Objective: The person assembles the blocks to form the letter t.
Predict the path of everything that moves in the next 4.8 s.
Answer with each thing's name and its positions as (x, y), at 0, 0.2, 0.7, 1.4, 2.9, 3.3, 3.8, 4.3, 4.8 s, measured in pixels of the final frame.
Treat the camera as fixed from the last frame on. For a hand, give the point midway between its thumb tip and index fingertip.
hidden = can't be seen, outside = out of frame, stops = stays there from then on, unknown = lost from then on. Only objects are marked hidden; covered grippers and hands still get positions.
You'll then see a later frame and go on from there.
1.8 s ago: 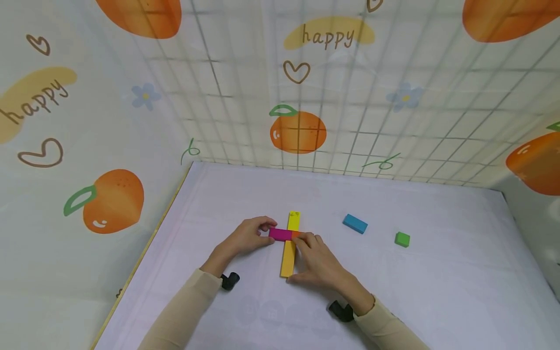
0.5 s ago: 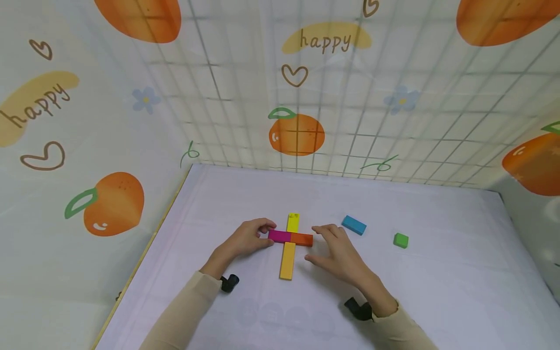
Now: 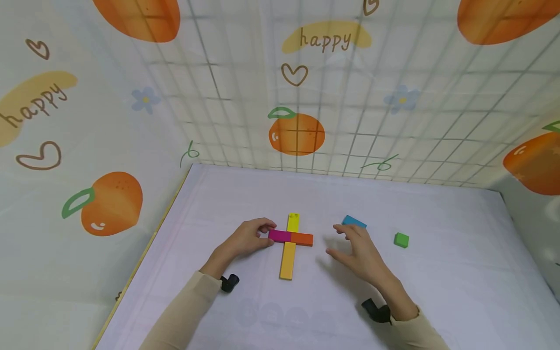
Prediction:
small green square block: (402, 240) (402, 240) (402, 240) (402, 240) (401, 240) (401, 240) (394, 242) (384, 244) (369, 250)
right hand: (329, 239) (339, 238) (364, 237) (390, 233) (399, 239) (399, 239) (392, 242) (381, 244) (365, 249)

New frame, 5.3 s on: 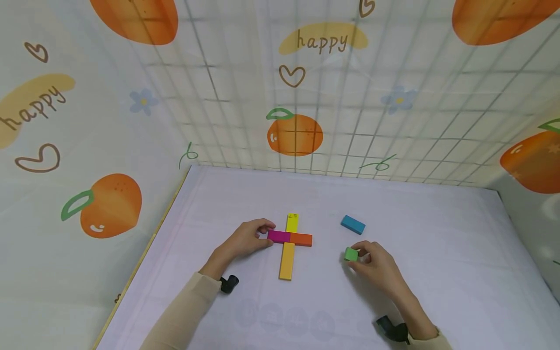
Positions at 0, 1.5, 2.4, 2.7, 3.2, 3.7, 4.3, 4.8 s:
small green square block: (351, 255) (315, 272) (297, 286) (294, 289) stops
right hand: (348, 255) (312, 274) (293, 288) (290, 291) (287, 292) (286, 292) (295, 284) (313, 273)

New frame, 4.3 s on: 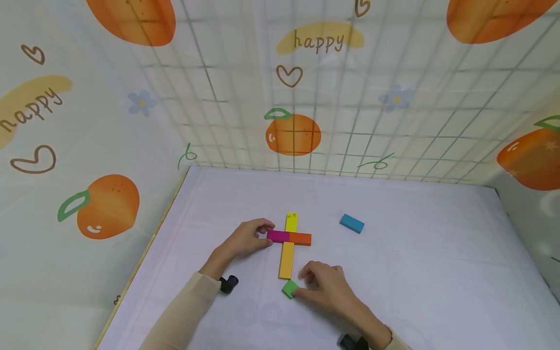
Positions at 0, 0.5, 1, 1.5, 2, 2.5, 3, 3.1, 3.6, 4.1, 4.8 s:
right hand: (295, 284) (313, 272) (331, 256) (346, 238) (356, 226) (356, 224) (356, 227) (356, 227) (356, 227) (356, 227) (352, 233)

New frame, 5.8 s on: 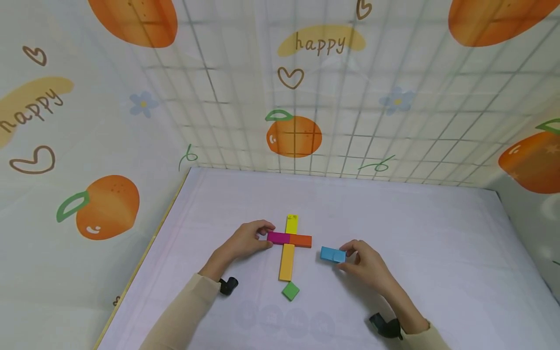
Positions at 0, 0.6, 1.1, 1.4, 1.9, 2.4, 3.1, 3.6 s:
blue rectangular block: (333, 256) (324, 270) (317, 281) (315, 288) (313, 296) stops
right hand: (337, 258) (328, 272) (322, 284) (319, 289) (318, 298) stops

